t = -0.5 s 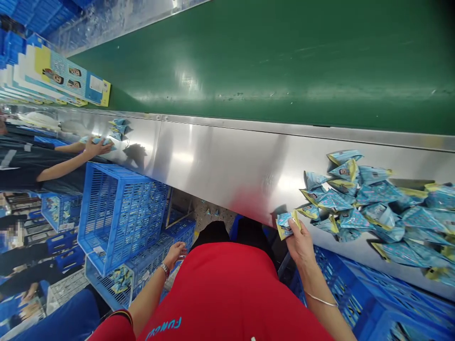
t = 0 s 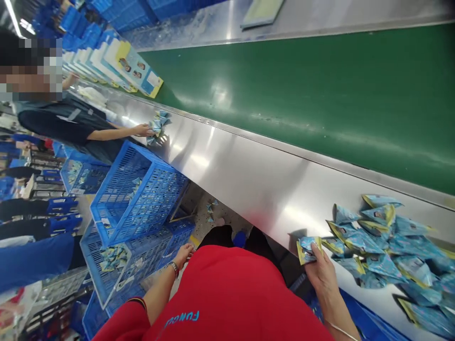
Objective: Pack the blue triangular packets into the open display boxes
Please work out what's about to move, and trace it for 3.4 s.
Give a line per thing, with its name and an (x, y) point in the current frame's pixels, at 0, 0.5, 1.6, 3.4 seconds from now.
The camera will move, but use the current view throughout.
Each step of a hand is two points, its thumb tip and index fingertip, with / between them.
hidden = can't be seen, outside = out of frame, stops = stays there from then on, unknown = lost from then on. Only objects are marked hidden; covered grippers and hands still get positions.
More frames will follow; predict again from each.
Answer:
blue triangular packet: (309, 249) (279, 224) hidden hidden
left hand: (198, 239)/(197, 247) (205, 212)/(202, 215) (334, 232)/(335, 217) (325, 222)/(321, 219)
right hand: (310, 241)/(310, 239) (276, 215)/(283, 215) unknown

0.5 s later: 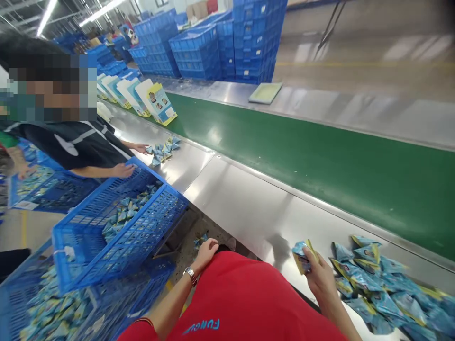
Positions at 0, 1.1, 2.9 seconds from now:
blue triangular packet: (304, 256) outside outside
left hand: (224, 240)/(220, 244) (401, 245)/(400, 233) (338, 257)/(333, 254)
right hand: (303, 246)/(303, 248) outside outside

